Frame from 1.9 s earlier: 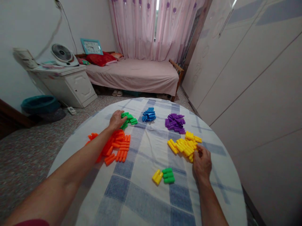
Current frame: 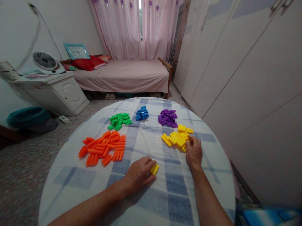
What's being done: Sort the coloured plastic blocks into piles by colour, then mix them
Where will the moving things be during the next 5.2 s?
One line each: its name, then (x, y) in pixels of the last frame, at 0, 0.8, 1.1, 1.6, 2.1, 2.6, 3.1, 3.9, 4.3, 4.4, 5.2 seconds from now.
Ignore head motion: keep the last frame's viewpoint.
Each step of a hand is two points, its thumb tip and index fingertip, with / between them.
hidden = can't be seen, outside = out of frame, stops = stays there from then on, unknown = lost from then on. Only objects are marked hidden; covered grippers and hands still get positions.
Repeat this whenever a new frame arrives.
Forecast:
yellow plastic block: (155, 169) (176, 134) hidden hidden hidden hidden hidden hidden hidden hidden hidden
pile of orange blocks: (103, 149) (103, 149) (103, 149) (103, 149) (109, 147) (119, 148) (121, 150) stops
left hand: (153, 176)/(157, 168) (177, 134)/(178, 131) (171, 131)/(171, 128) (135, 134)/(134, 127) (95, 139)/(96, 135) (104, 134)/(108, 131) (107, 135)/(115, 134) (109, 137)/(114, 140) stops
right hand: (189, 142)/(188, 136) (189, 141)/(188, 136) (189, 141)/(188, 136) (191, 141)/(188, 136) (190, 141)/(188, 137) (190, 141)/(188, 137) (189, 141)/(187, 137) (189, 141)/(187, 137) (187, 142)/(184, 140) (187, 143)/(184, 140) (184, 132)/(183, 129)

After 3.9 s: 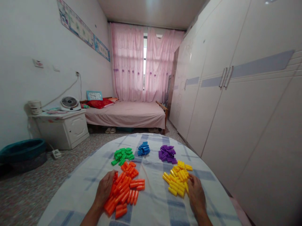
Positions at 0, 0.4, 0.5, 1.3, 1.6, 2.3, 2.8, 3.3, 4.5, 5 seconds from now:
pile of orange blocks: (124, 188) (124, 188) (124, 188) (124, 188) (124, 188) (125, 188) (134, 189) (143, 188) (140, 189) (140, 189)
pile of yellow blocks: (178, 178) (178, 178) (178, 178) (176, 180) (173, 181) (161, 184) (161, 184) (161, 187) (160, 189) (159, 187)
left hand: (115, 172)/(118, 177) (116, 172)/(119, 177) (116, 173)/(119, 177) (116, 172)/(119, 177) (116, 172)/(118, 178) (115, 174)/(119, 175) (126, 174)/(128, 171) (137, 174)/(138, 170) stops
right hand: (189, 179)/(188, 175) (188, 180)/(185, 178) (188, 180)/(185, 179) (183, 168)/(183, 166) (181, 171)/(179, 169) (169, 175)/(167, 170) (169, 175)/(168, 170) (166, 176)/(165, 171) (174, 167)/(176, 162) (163, 168)/(160, 166)

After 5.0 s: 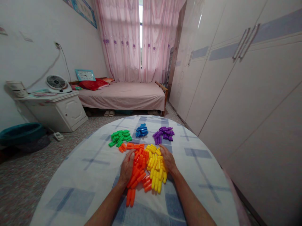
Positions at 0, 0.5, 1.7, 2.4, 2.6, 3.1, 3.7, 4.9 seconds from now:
pile of orange blocks: (138, 168) (137, 168) (136, 162) stops
pile of yellow blocks: (156, 166) (157, 168) (155, 161) stops
pile of green blocks: (120, 137) (120, 137) hidden (143, 145) (149, 148) (150, 150) stops
pile of blue blocks: (142, 131) (142, 131) (142, 131) (142, 131) (142, 131) (143, 131) (149, 141) (139, 159)
left hand: (133, 154)/(136, 151) (135, 209)/(140, 174) unknown
right hand: (161, 149)/(158, 146) (163, 148)/(158, 146) (163, 149)/(159, 149) (162, 150)/(159, 149) (162, 149)/(159, 149) (163, 149)/(160, 149) (165, 148)/(161, 148) (170, 124)/(168, 125)

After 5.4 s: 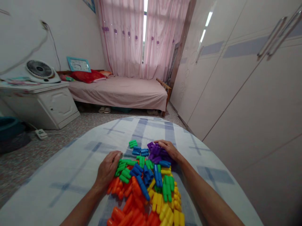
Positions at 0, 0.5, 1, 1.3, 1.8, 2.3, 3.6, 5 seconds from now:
pile of green blocks: (137, 169) (137, 169) (137, 169) (127, 170) hidden hidden hidden hidden
pile of purple blocks: (159, 154) (148, 173) (149, 168) (147, 171) (152, 173) hidden hidden hidden
heap of mixed-colour blocks: hidden hidden hidden hidden (145, 201) (145, 202) (146, 214) (145, 205)
left hand: (120, 154)/(123, 155) (120, 154)/(123, 155) (125, 157)/(129, 154) (127, 161)/(133, 160) (109, 188)/(112, 175) (135, 190)/(129, 171) outside/(123, 212) outside
right hand: (158, 143)/(154, 144) (143, 161)/(137, 158) (139, 151)/(140, 156) (139, 184)/(135, 182) (188, 188)/(187, 177) (158, 173)/(158, 166) outside/(179, 197) outside

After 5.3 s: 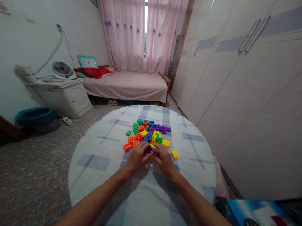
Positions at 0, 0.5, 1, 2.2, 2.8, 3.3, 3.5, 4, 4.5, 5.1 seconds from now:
heap of mixed-colour blocks: (148, 137) (148, 142) (149, 145) (149, 149) (148, 148) (149, 149) (149, 148) (148, 145) (149, 149) (146, 144)
left hand: (150, 153)/(152, 145) (132, 128)/(132, 127) (148, 126)/(146, 124) (148, 115)/(151, 119) (135, 134)/(138, 134) (140, 142)/(139, 137) (142, 141)/(140, 136) (139, 138)/(138, 132) (136, 156)/(132, 143) (145, 154)/(143, 143)
right hand: (154, 154)/(152, 145) (169, 127)/(171, 125) (153, 124)/(152, 125) (148, 118)/(146, 118) (163, 137)/(161, 131) (164, 141)/(165, 137) (161, 140)/(162, 135) (143, 139)/(143, 131) (163, 160)/(169, 146) (153, 152)/(153, 144)

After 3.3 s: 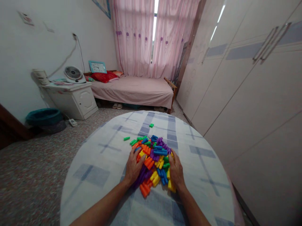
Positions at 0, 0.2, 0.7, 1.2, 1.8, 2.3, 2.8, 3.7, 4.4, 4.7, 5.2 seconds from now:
heap of mixed-colour blocks: (152, 162) (153, 161) (152, 158) (152, 162) (149, 156) (149, 157) (147, 156) (149, 158) (150, 164) (149, 164) (151, 153)
left hand: (143, 155)/(142, 148) (146, 153)/(143, 147) (142, 150)/(141, 142) (138, 172)/(134, 155) (147, 170)/(146, 156) (139, 147)/(142, 141) (127, 140)/(129, 137) (135, 142)/(136, 138) (144, 144)/(148, 142) (138, 168)/(137, 151) (143, 162)/(141, 147)
right hand: (170, 155)/(170, 149) (166, 153)/(168, 147) (147, 152)/(147, 142) (168, 178)/(175, 161) (157, 169)/(157, 158) (149, 143)/(148, 135) (151, 127)/(152, 123) (170, 141)/(169, 139) (150, 147)/(148, 141) (154, 185)/(160, 161) (150, 171)/(156, 153)

